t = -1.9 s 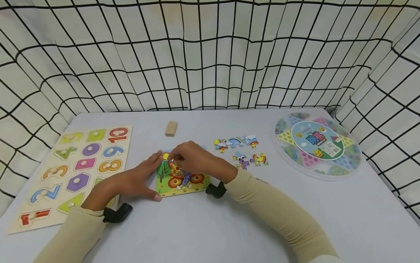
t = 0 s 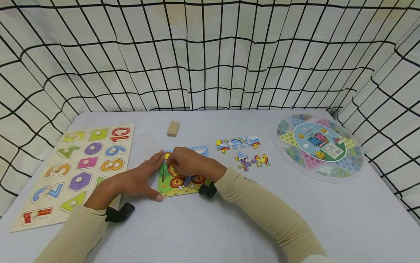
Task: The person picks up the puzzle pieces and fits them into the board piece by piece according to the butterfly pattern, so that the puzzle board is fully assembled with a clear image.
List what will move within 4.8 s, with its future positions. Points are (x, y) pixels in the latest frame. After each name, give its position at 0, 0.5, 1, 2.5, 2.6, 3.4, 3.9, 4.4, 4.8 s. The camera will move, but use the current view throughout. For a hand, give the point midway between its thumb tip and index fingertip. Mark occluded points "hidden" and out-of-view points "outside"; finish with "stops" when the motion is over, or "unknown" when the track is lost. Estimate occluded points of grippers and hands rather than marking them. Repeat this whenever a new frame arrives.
right hand: (163, 167) (164, 167) (169, 160) (224, 152) (226, 152) (234, 155) (233, 158) (231, 157) (229, 153)

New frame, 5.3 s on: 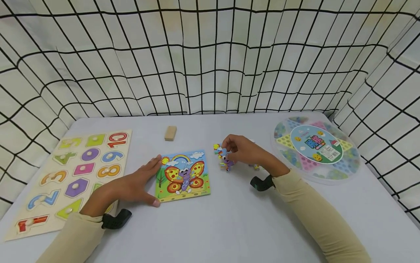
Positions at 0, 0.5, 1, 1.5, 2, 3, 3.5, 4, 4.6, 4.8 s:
purple butterfly face puzzle piece: (226, 159) (197, 167) (183, 170) (183, 169) (183, 169) (183, 171) (183, 171) (183, 169) (185, 173) (185, 173)
right hand: (216, 153) (188, 160) (175, 165) (171, 165) (173, 165) (171, 169) (171, 170) (173, 165) (206, 150) (218, 151)

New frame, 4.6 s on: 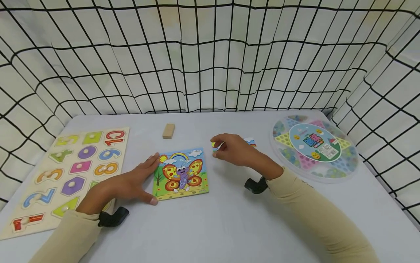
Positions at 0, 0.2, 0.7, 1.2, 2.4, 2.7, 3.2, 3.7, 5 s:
yellow wing puzzle piece: hidden hidden hidden (256, 161) (249, 159) (241, 158) (229, 155) (216, 161) (192, 168)
right hand: (204, 148) (216, 150) (233, 154) (246, 158) (239, 157) (230, 154) (219, 152) (204, 157) (181, 164)

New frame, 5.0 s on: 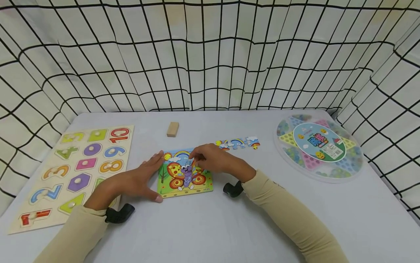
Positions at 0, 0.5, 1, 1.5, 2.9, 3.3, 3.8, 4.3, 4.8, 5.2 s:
sun puzzle piece: (222, 144) (222, 144) (222, 144) hidden (222, 145) (222, 146) (216, 146) (212, 145) (207, 145) (198, 148)
right hand: (185, 162) (186, 164) (185, 166) (199, 150) (212, 143) (213, 144) (207, 142) (201, 143) (197, 143) (189, 144)

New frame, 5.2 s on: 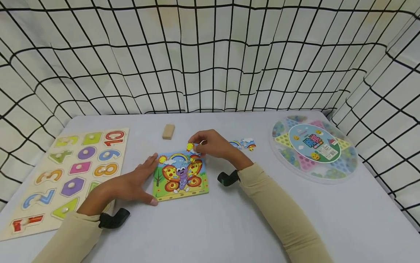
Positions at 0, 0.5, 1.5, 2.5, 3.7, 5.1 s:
sun puzzle piece: (193, 150) (175, 153) (165, 157) stops
right hand: (184, 146) (167, 150) (157, 156) (155, 162) (177, 144) (224, 143)

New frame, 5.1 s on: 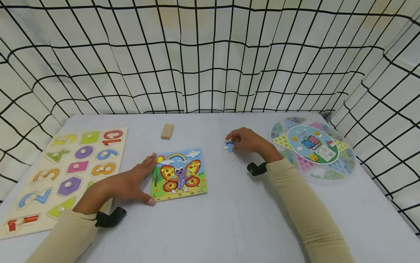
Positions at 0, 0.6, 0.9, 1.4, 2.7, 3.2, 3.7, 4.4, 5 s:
rainbow puzzle piece: (229, 145) (228, 148) (229, 149) (231, 148) (196, 150) (181, 156) (178, 161) stops
right hand: (222, 144) (220, 145) (222, 148) (224, 148) (191, 145) (176, 149) (170, 154) stops

